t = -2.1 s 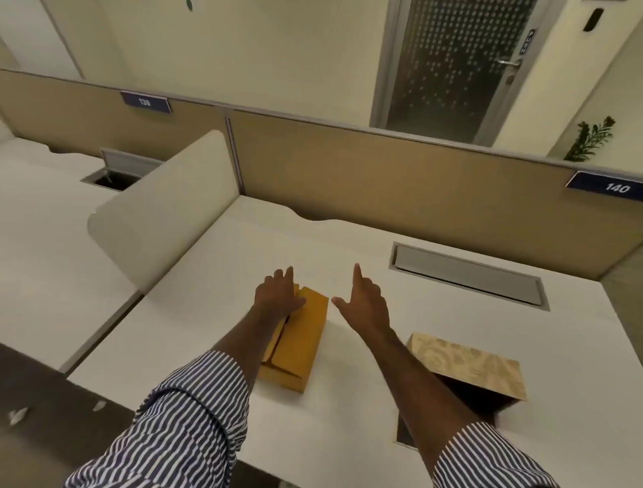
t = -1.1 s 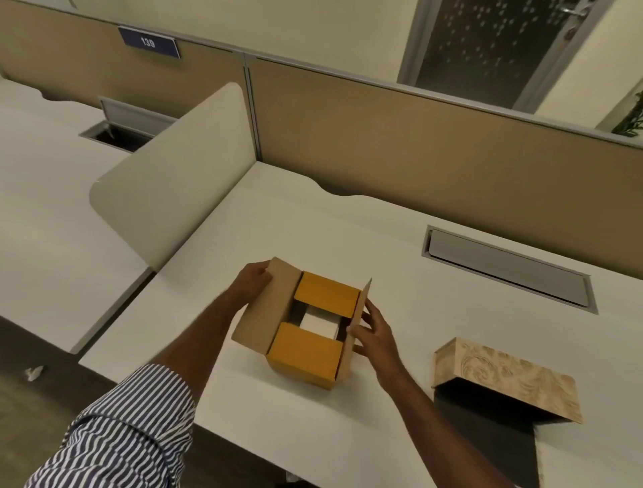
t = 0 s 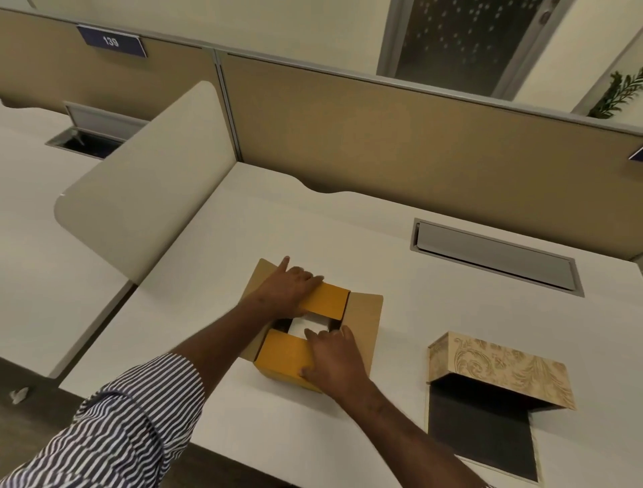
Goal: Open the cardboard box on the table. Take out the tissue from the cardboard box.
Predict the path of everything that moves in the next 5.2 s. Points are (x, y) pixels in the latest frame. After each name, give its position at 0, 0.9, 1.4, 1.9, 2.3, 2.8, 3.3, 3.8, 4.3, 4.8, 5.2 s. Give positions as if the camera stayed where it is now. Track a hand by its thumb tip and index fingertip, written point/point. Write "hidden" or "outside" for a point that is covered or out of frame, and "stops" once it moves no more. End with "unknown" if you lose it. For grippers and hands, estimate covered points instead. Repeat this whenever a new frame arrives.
stack of white tissues: (305, 326) (305, 326) (305, 326) (309, 339) (311, 342) (315, 341) (318, 340) (309, 337) (310, 339) (308, 333) (319, 295)
left hand: (305, 312)/(320, 275) (314, 267)/(296, 222) (307, 279)/(307, 265) (317, 348)/(290, 326) (323, 354)/(286, 337) (327, 350)/(294, 331) (334, 343)/(297, 318) (301, 299)/(310, 306) (264, 302)/(287, 303) (279, 295)/(294, 302) (316, 304)/(303, 276)
right hand: (297, 369)/(307, 330) (288, 456)/(290, 425) (328, 349)/(316, 337) (325, 320)/(301, 311) (330, 324)/(290, 312) (334, 328)/(302, 317) (337, 327)/(304, 314) (329, 316)/(296, 309) (323, 310)/(298, 305) (325, 302)/(286, 293) (343, 281)/(321, 253)

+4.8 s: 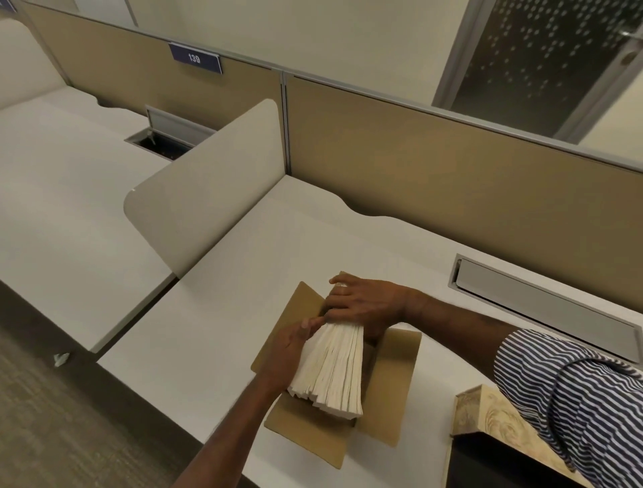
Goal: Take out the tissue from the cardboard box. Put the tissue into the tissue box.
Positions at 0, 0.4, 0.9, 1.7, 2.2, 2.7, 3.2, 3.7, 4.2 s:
stack of white tissues: (333, 357) (350, 322) (450, 315) (589, 470) outside outside outside outside outside
left hand: (310, 314)/(324, 323) (347, 333)/(336, 299) (434, 352)/(435, 279) (529, 478)/(583, 442) outside/(533, 451) (494, 485)/(467, 445) (491, 471)/(459, 428) (504, 470)/(449, 398) (494, 475)/(467, 418)
right hand: (354, 328)/(316, 312) (375, 310)/(356, 278) (471, 332)/(473, 285) outside/(638, 469) outside outside outside outside outside

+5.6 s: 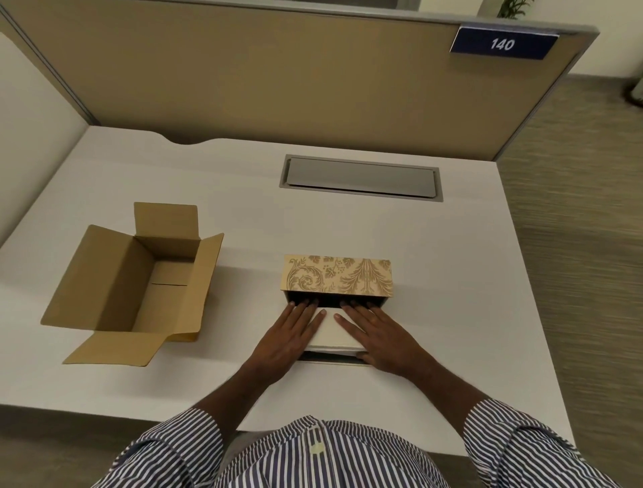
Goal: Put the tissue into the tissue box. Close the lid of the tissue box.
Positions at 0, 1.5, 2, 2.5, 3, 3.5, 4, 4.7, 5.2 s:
beige floral tissue box with hinged lid: (337, 280) (337, 280) (333, 279) (330, 302) (342, 287) (340, 280) stops
left hand: (296, 336)/(319, 307) (310, 316)/(307, 277) (307, 272)/(309, 250) (304, 305)/(308, 283) (305, 280)/(310, 259) (307, 260)/(308, 250) (305, 361)/(318, 301) (294, 342)/(321, 301) (313, 356)/(315, 303)
right hand: (360, 361)/(342, 312) (359, 307)/(366, 266) (347, 274)/(355, 254) (348, 306)/(356, 285) (321, 369)/(302, 346) (308, 368)/(292, 312) (347, 363)/(344, 302) (357, 363)/(352, 313) (345, 366)/(353, 310)

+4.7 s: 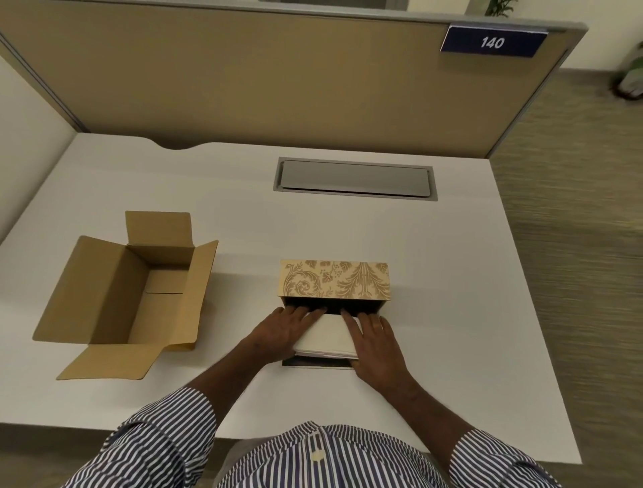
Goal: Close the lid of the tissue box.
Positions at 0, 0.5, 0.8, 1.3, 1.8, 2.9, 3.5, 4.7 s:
beige floral tissue box with hinged lid: (334, 284) (334, 284) (334, 284) (334, 284) (334, 284) (328, 283) (330, 303) (334, 284)
left hand: (293, 347)/(319, 305) (313, 362)/(312, 308) (319, 381)/(308, 335) (320, 380)/(306, 336) (306, 371)/(298, 329) (313, 383)/(297, 333) (311, 379)/(296, 334) (280, 327)/(288, 330)
right hand: (356, 366)/(350, 316) (344, 371)/(351, 314) (341, 381)/(355, 334) (343, 375)/(352, 331) (337, 373)/(350, 331) (327, 269)/(341, 247) (326, 313)/(338, 279) (381, 321)/(380, 323)

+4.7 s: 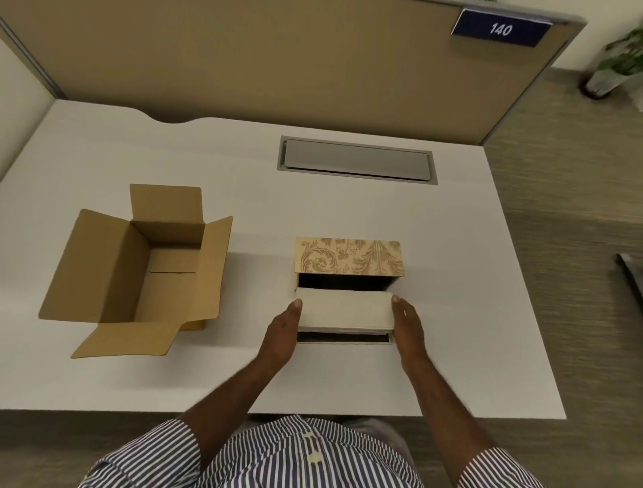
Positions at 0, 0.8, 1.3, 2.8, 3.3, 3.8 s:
beige floral tissue box with hinged lid: (349, 262) (349, 262) (349, 262) (351, 301) stops
left hand: (299, 303)/(302, 308) (305, 304)/(301, 305) (309, 316)/(289, 289) (325, 326)/(313, 286) (330, 332)/(314, 296) (333, 336)/(314, 297)
right hand: (395, 297)/(391, 299) (393, 305)/(401, 298) (402, 284)/(412, 267) (361, 326)/(354, 302) (345, 354)/(353, 317) (343, 356)/(360, 319)

